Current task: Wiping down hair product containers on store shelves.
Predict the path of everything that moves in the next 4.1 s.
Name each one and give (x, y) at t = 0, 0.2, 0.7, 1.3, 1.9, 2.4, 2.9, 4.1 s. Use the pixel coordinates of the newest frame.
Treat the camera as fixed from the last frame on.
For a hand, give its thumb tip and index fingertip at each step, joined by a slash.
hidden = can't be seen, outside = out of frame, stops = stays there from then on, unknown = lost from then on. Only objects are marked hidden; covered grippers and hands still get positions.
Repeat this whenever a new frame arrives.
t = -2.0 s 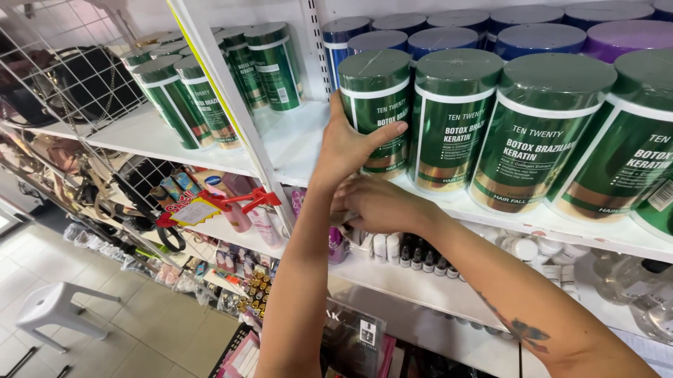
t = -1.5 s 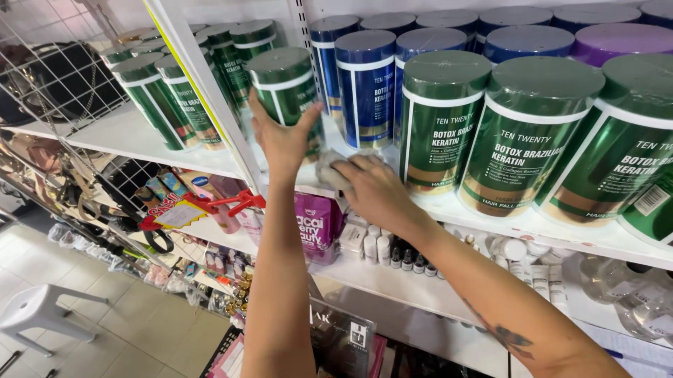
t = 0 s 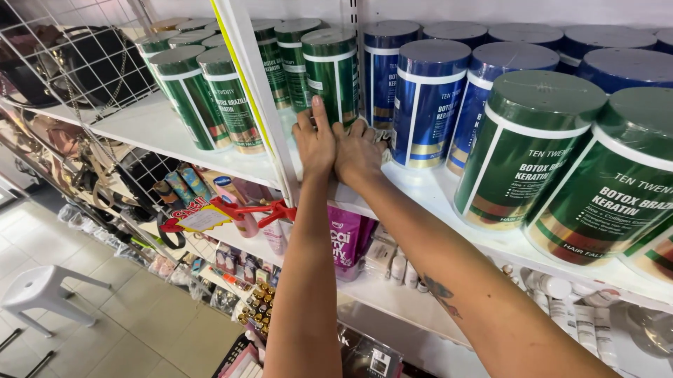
left hand: (316, 102)/(313, 110) (318, 101)/(314, 110) (318, 101)/(314, 109) (320, 100)/(318, 110) (324, 102)/(329, 117) (340, 103)/(330, 113) (323, 104)/(324, 120) (314, 105)/(301, 102)
right hand: (338, 150)/(340, 130) (338, 150)/(337, 129) (335, 158)/(337, 130) (339, 160)/(336, 127) (340, 170)/(335, 121) (339, 160)/(348, 124) (342, 149)/(344, 122) (317, 135)/(316, 125)

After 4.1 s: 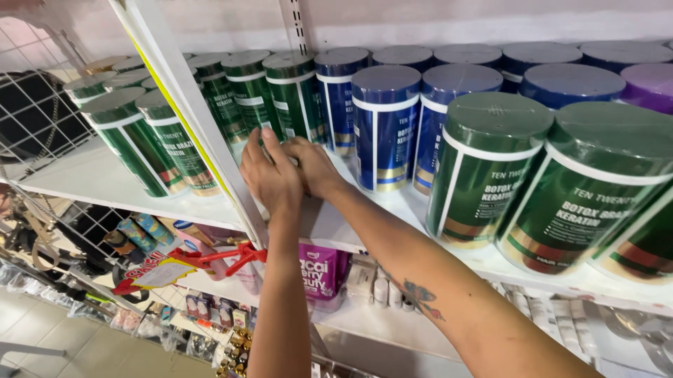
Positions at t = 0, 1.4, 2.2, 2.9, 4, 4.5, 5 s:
beige cleaning cloth: hidden (362, 225) outside outside outside (425, 225) (383, 211)
green keratin jar: (483, 171) (483, 171) (496, 169) (500, 166) (471, 177) (374, 159) (334, 147)
left hand: (271, 137)/(259, 133) (321, 160)/(301, 158) (536, 202)/(447, 156) (541, 202)/(470, 160) (502, 214)/(441, 171) (404, 199)/(345, 162) (363, 179)/(299, 156)
right hand: (279, 164)/(277, 154) (356, 263)/(345, 238) outside (566, 279)/(624, 234) (605, 283)/(637, 237) (432, 269)/(432, 207) (388, 250)/(388, 180)

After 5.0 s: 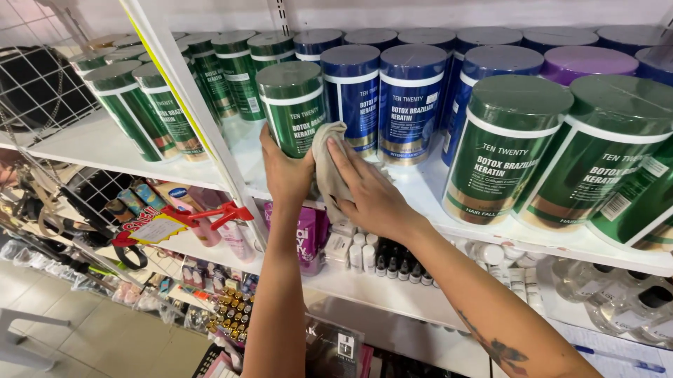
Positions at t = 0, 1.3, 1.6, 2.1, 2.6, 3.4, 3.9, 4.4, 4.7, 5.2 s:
beige cleaning cloth: (331, 166) (331, 163) (332, 165) (333, 162) (334, 161) (371, 122) (344, 145) stops
green keratin jar: (294, 112) (286, 109) (288, 111) (286, 108) (286, 109) (285, 108) (282, 104) stops
right hand: (338, 201)/(334, 137) (337, 188)/(335, 132) (338, 188)/(338, 134) (337, 185)/(337, 133) (336, 183)/(337, 132) (373, 149)/(375, 108) (336, 182)/(332, 149) stops

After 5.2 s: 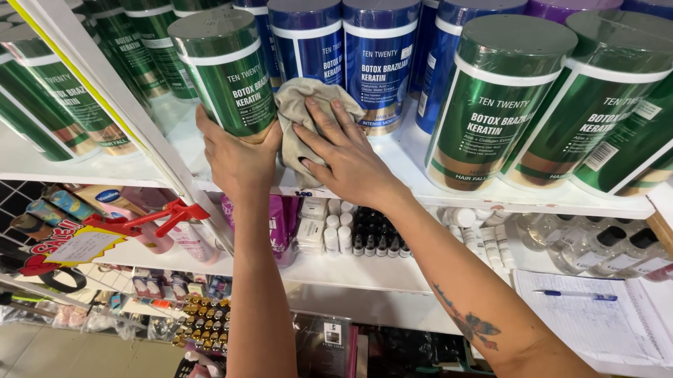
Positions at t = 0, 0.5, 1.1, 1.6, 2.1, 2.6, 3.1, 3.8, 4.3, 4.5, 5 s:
beige cleaning cloth: (308, 122) (308, 121) (308, 121) (309, 121) (309, 121) (309, 121) (311, 122) (266, 113) (224, 105) (220, 98) (213, 102)
green keratin jar: (226, 77) (227, 77) (227, 77) (227, 77) (227, 77) (228, 76) (229, 78) (195, 74) (185, 70) (176, 65) (146, 64)
left hand: (283, 122)/(197, 105) (280, 121)/(197, 106) (283, 122)/(197, 105) (282, 122)/(199, 105) (282, 122)/(198, 106) (283, 122)/(200, 105) (285, 122)/(200, 106) (236, 128)/(173, 106) (232, 127)/(176, 112) (209, 116)/(169, 107) (214, 88)/(155, 105)
right hand: (307, 166)/(296, 127) (308, 167)/(296, 127) (307, 166)/(295, 127) (308, 166)/(296, 127) (308, 167)/(296, 127) (310, 167)/(297, 127) (311, 166)/(298, 127) (276, 119)/(268, 104) (233, 114)/(238, 68) (220, 124)/(224, 75) (227, 142)/(216, 98)

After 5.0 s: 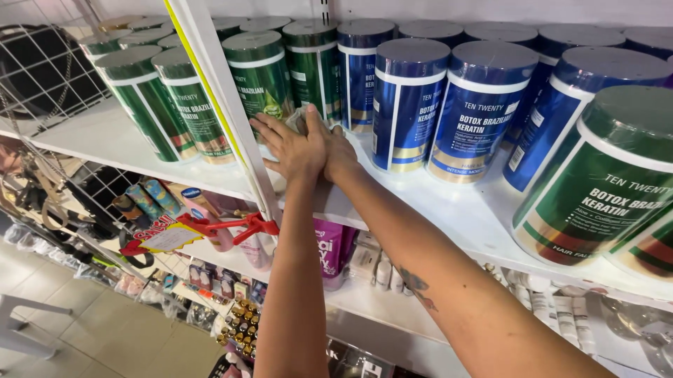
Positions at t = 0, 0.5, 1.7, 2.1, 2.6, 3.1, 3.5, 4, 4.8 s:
beige cleaning cloth: (305, 121) (308, 127) (433, 201) (430, 198) (430, 199) (430, 199) (430, 201) (432, 199) (385, 110)
green keratin jar: (261, 82) (266, 84) (279, 87) stops
blue keratin jar: (407, 106) (407, 106) (420, 103) (417, 97) (415, 97) (414, 97) (416, 98) (414, 95) (417, 141)
left hand: (312, 110)/(258, 117) (319, 108)/(262, 114) (431, 141)/(361, 113) (426, 142)/(361, 115) (426, 143)/(363, 115) (427, 143)/(364, 115) (429, 144)/(365, 116) (426, 142)/(364, 116) (415, 177)/(393, 152)
right hand: (309, 159)/(308, 117) (311, 166)/(308, 137) (453, 217)/(450, 180) (450, 215)/(446, 179) (448, 214)/(446, 179) (450, 215)/(447, 179) (451, 215)/(448, 178) (452, 212)/(450, 177) (382, 92)/(386, 33)

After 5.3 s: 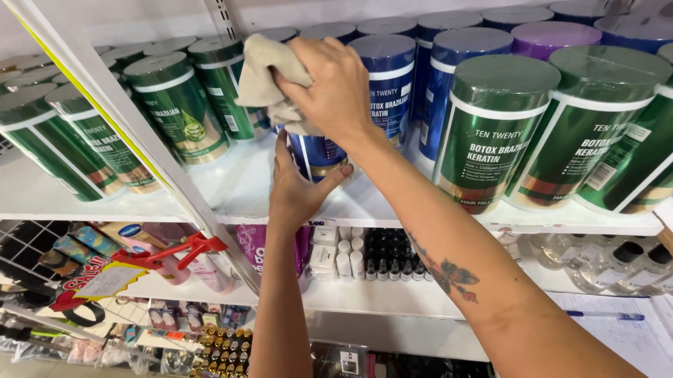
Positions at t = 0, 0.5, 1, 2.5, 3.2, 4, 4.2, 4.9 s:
beige cleaning cloth: (271, 82) (310, 76) (267, 109) (367, 172) (366, 169) (355, 168) (360, 163) (297, 111)
blue keratin jar: (313, 136) (293, 128) (300, 134) (303, 105) (287, 110) (296, 108) (306, 112) (324, 147)
left hand: (348, 173)/(279, 135) (336, 172)/(267, 145) (326, 166)/(258, 150) (343, 141)/(252, 118) (323, 160)/(243, 127) (323, 160)/(276, 139) (328, 164)/(287, 138) (330, 180)/(295, 148)
right hand: (279, 76)/(292, 59) (329, 8)/(325, 2) (248, 89)/(240, 60) (383, 179)/(382, 129) (380, 176)/(375, 131) (363, 189)/(361, 132) (365, 184)/(368, 124) (275, 90)/(270, 46)

